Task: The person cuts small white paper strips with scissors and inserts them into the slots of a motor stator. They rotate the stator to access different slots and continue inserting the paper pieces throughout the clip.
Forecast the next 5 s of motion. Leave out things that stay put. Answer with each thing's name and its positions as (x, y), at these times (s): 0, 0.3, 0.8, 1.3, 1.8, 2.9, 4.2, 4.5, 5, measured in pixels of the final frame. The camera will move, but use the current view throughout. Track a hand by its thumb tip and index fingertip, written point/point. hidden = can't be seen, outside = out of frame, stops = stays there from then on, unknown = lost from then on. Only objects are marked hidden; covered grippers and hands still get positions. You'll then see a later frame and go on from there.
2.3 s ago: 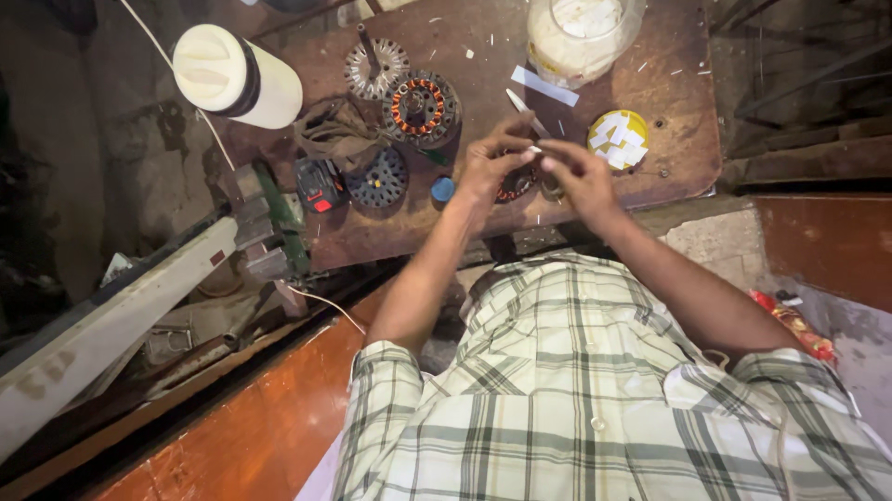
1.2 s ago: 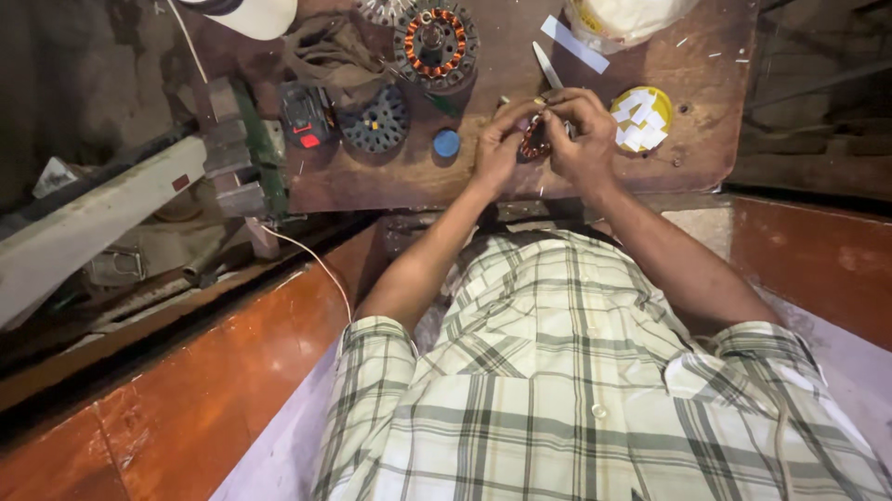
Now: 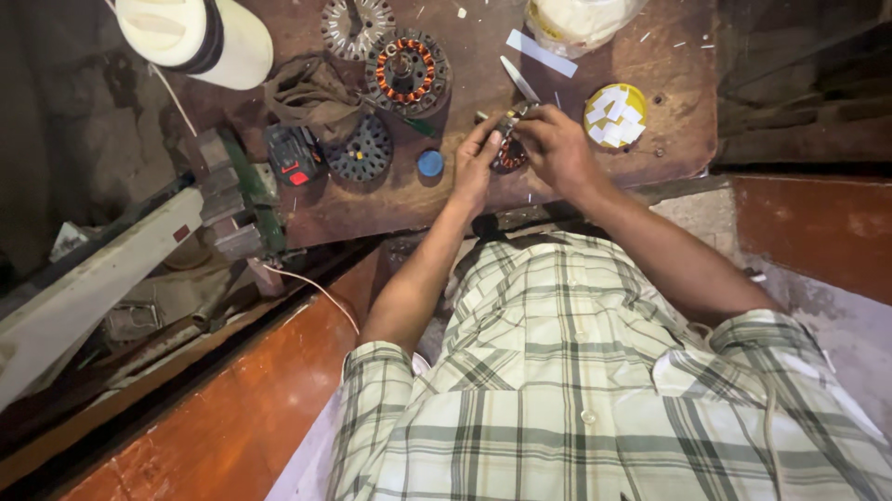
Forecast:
copper-wound stator with white paper inserts: (509, 146) (510, 149) (514, 141) (509, 142) (509, 142) (509, 142) (497, 149) (522, 133) (515, 140)
green-handled scissors: (530, 95) (530, 95) (530, 95) (530, 95) (538, 140) (552, 130) (554, 112) stops
small white paper piece: hidden hidden hidden (527, 113) (501, 108) (510, 119) (496, 133) hidden hidden
left hand: (496, 131)/(502, 113) (496, 132)/(501, 115) (502, 125)/(493, 116) (522, 120)/(520, 106) (499, 116)/(499, 104) (505, 118)/(510, 108) (484, 133)/(490, 121) (502, 130)/(493, 117) (520, 133)/(503, 104)
right hand: (516, 135)/(512, 119) (515, 129)/(517, 117) (612, 114)/(616, 101) (549, 124)/(545, 119) (542, 186)/(551, 129) (539, 160)/(539, 126) (508, 154)/(501, 134) (559, 120)/(563, 103) (577, 130)/(564, 105)

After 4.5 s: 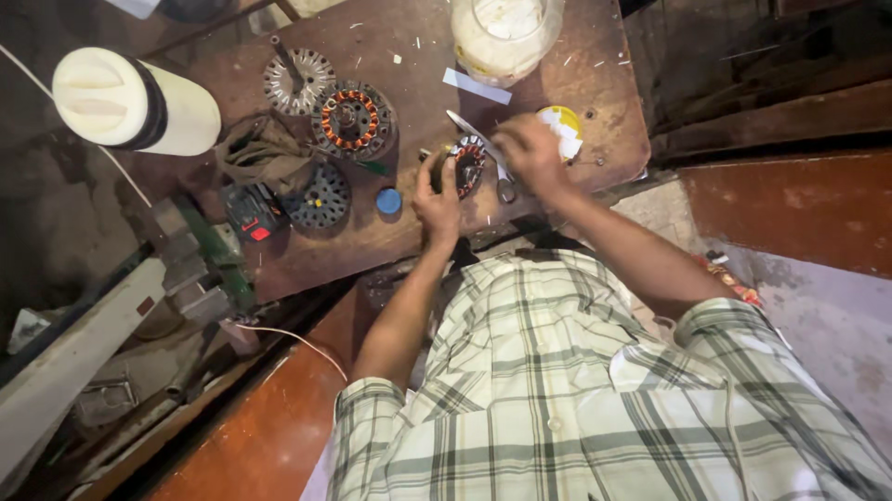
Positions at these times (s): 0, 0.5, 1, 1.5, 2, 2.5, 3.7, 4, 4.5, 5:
green-handled scissors: (492, 153) (492, 153) (489, 159) (472, 182) (494, 152) (485, 143) stops
small white paper piece: hidden (484, 145) (449, 147) (450, 152) (442, 153) (461, 160) (451, 164) hidden hidden hidden
left hand: (448, 163)/(437, 152) (463, 165)/(442, 141) (444, 149)/(443, 135) (450, 157)/(446, 143) (446, 156)/(444, 141) (450, 164)/(455, 154) (436, 176)/(436, 160) (446, 176)/(437, 161) (450, 168)/(439, 157) (468, 159)/(454, 138)
right hand: (498, 148)/(498, 133) (515, 155)/(500, 134) (509, 186)/(504, 146) (482, 224)/(472, 155) (503, 199)/(494, 156) (465, 172)/(462, 161) (459, 180)/(452, 165) (464, 160)/(475, 136) (562, 128)/(559, 113) (543, 131)/(553, 115)

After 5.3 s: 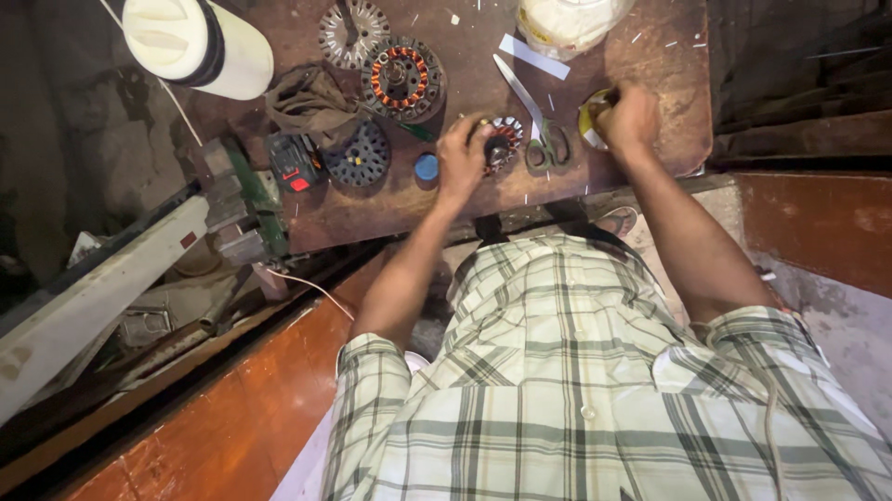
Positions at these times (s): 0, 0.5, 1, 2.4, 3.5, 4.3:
copper-wound stator with white paper inserts: (498, 146) (454, 141) stops
green-handled scissors: (537, 120) (540, 114) (555, 183) (615, 187) (646, 169) (576, 172)
small white paper piece: hidden (509, 151) (524, 143) hidden (523, 111) (523, 111)
small white paper piece: hidden hidden hidden (559, 130) hidden (553, 152)
left hand: (487, 121)/(482, 105) (515, 150)/(513, 136) (520, 146)/(521, 135) (562, 130)/(562, 114) (585, 149)/(576, 138) (546, 157)/(549, 146)
right hand: (596, 103)/(611, 95) (546, 143)/(550, 128) (541, 229)/(550, 163) (580, 215)/(608, 169) (601, 206)/(635, 162) (558, 234)/(574, 171)

